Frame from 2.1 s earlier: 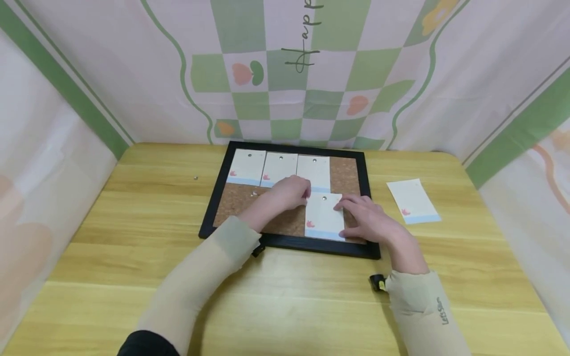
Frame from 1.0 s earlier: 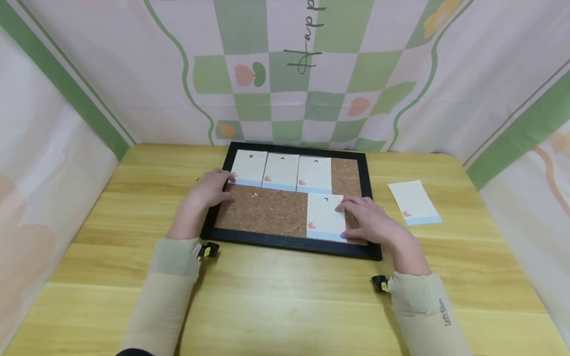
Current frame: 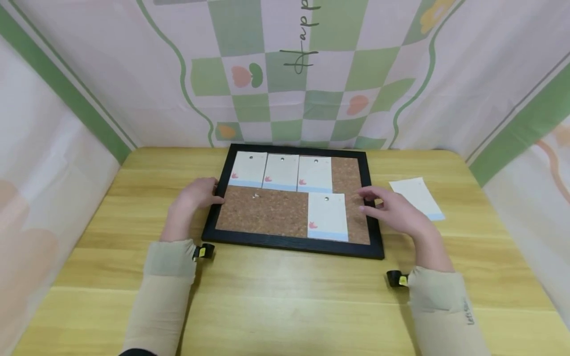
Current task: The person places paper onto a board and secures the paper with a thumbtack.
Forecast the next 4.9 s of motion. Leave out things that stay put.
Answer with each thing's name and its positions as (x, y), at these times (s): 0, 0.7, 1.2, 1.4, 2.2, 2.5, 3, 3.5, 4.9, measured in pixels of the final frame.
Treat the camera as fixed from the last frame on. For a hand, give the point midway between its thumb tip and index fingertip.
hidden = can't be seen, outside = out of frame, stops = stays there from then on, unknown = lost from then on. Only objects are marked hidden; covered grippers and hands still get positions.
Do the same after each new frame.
white note paper with pink heart and blue stripe: (417, 198) (417, 198) (416, 199) (416, 198) (410, 200) (404, 196) (392, 197) (394, 189) (395, 180)
right hand: (370, 200) (421, 192) (435, 210) (436, 215) (433, 212) (427, 207) (419, 209) (420, 198) (424, 183)

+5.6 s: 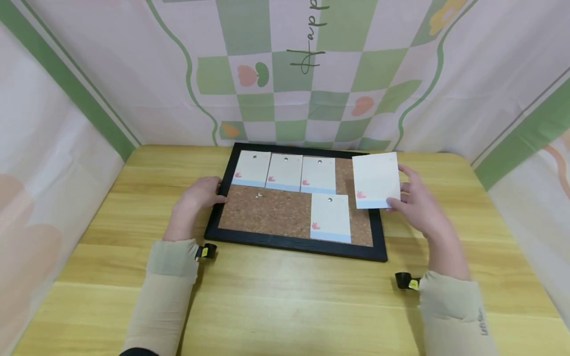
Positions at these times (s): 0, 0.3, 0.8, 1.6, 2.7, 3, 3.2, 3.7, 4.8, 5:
white note paper with pink heart and blue stripe: (377, 181) (360, 184) (334, 193) (304, 202) (297, 211) (298, 210) (294, 210) (289, 214) stops
right hand: (405, 181) (388, 184) (362, 190) (330, 201) (317, 215) (318, 211) (315, 215) (313, 235) (308, 225) (309, 224)

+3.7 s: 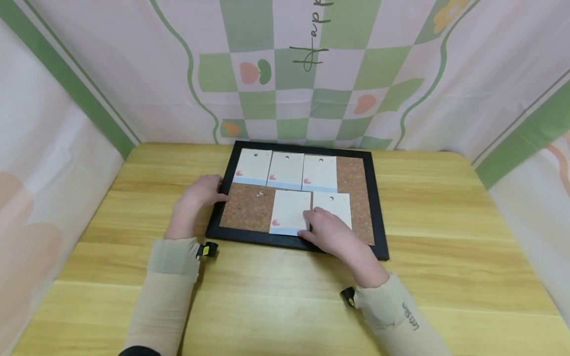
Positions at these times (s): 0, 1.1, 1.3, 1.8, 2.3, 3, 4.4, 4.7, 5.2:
left hand: (237, 191) (237, 190) (237, 190) (237, 190) (236, 187) (217, 168) (216, 179) (216, 182) (219, 184)
right hand: (315, 234) (310, 223) (311, 223) unknown

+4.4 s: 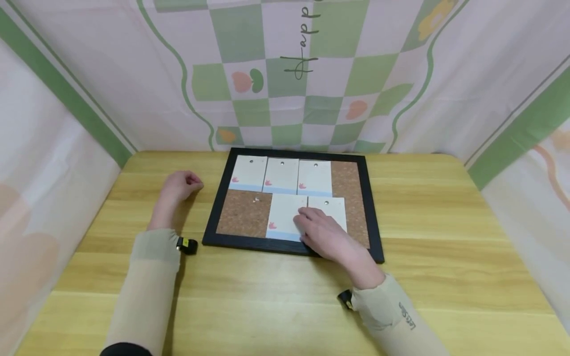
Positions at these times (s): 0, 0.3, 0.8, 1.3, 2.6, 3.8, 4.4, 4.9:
small metal thumbtack: (202, 186) (202, 189) (206, 192) (206, 186) (218, 185) (246, 185) (263, 194) (279, 200)
left hand: (212, 185) (212, 188) (215, 190) (217, 183) (229, 182) (257, 184) (276, 193) (292, 197)

